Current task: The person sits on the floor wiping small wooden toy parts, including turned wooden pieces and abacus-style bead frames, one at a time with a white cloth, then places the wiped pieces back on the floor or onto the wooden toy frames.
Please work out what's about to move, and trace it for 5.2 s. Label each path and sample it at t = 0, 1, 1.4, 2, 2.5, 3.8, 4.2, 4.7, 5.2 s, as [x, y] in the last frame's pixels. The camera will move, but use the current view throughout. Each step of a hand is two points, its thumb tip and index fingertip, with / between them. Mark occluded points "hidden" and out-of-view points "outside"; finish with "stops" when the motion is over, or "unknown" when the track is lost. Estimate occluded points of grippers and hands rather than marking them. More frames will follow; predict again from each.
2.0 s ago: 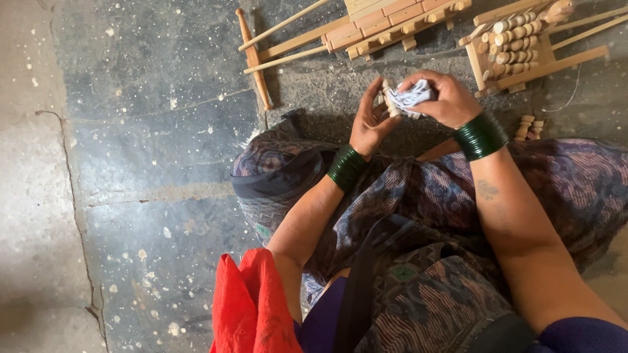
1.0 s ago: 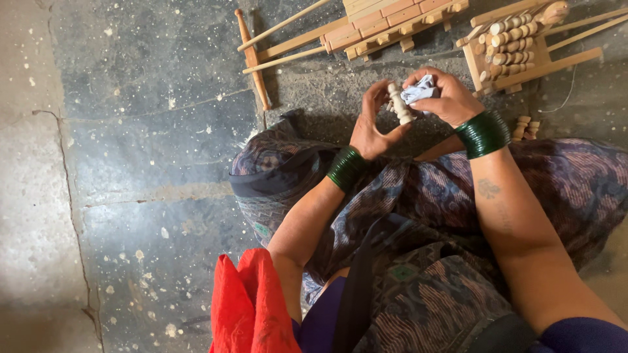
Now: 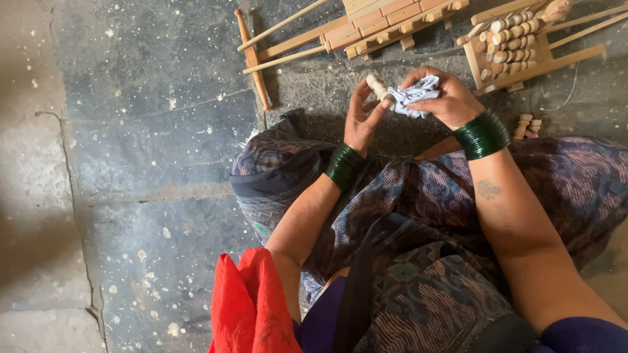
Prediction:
white cloth: [416, 95] [422, 100] [425, 82] [420, 87] [423, 94] hidden [271, 115] [379, 88] [438, 91]
turned wooden spindle: [378, 88] [385, 97] [401, 105] [399, 108] [402, 117] hidden hidden [421, 146] [407, 126]
turned wooden spindle: hidden hidden hidden hidden [180, 41] [224, 101] [277, 96] [360, 88] [377, 75]
left hand: [389, 107]/[370, 79] [405, 119]/[377, 80] [411, 130]/[390, 83] [408, 130]/[388, 86] [415, 131]/[389, 98] [439, 167]/[434, 137] [448, 172]/[445, 146] [435, 165]/[428, 134] [417, 145]/[400, 105]
right hand: [410, 104]/[407, 90] [411, 111]/[406, 102] [407, 89]/[410, 81] [404, 96]/[407, 88] [413, 86]/[419, 90] [251, 119]/[241, 122] [277, 118]/[269, 114] [377, 94]/[373, 88] [416, 92]/[413, 76]

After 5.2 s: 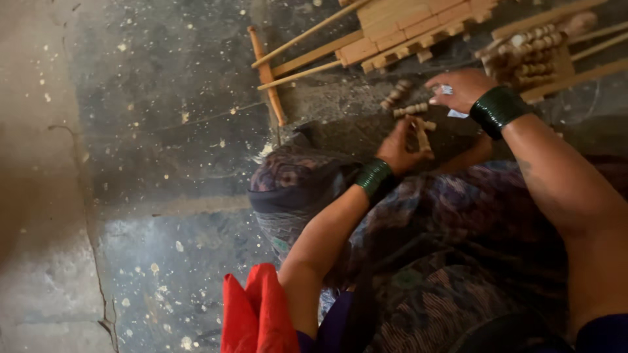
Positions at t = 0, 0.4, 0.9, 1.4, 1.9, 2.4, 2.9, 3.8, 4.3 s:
white cloth: [451, 101] [427, 134] [551, 62] [534, 71] [539, 70] [550, 70] [457, 126] [417, 120] [417, 116]
turned wooden spindle: [423, 139] [418, 124] [477, 103] [533, 82] [535, 78] [544, 69] stops
turned wooden spindle: [395, 94] [395, 94] [395, 94] [395, 94] [393, 88] [419, 98] [438, 116] [431, 133] [431, 131]
left hand: [430, 155]/[413, 115] [417, 148]/[395, 103] [393, 112]/[388, 89] [387, 113]/[385, 94] [385, 107]/[386, 96] [403, 115]/[399, 109] [425, 139]/[406, 97] [428, 145]/[397, 106] [431, 141]/[400, 100]
right hand: [428, 102]/[425, 85] [409, 133]/[413, 111] [544, 71]/[540, 60] [522, 81]/[518, 74] [540, 74]/[519, 69] [528, 56]/[530, 54] [439, 115]/[435, 102] [419, 112]/[414, 104] [426, 123]/[415, 111]

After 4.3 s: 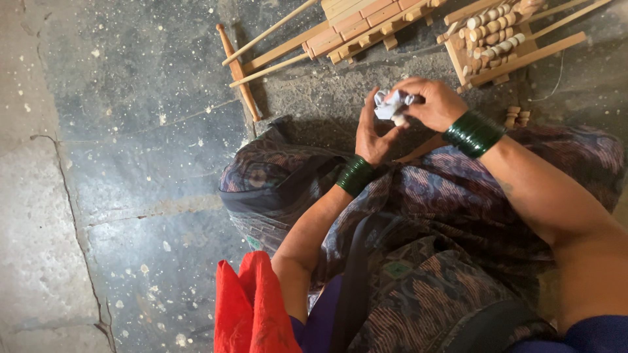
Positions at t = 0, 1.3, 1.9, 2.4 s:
white cloth: [392, 104] [404, 92] [395, 99] [398, 87]
turned wooden spindle: [395, 116] [388, 108] [374, 99] [390, 109]
left hand: [408, 127]/[375, 89] [399, 123]/[374, 91] [375, 110]/[371, 88] [408, 126]/[376, 89]
right hand: [402, 110]/[390, 98] [402, 100]/[411, 83] [402, 106]/[396, 97] [409, 99]/[402, 84]

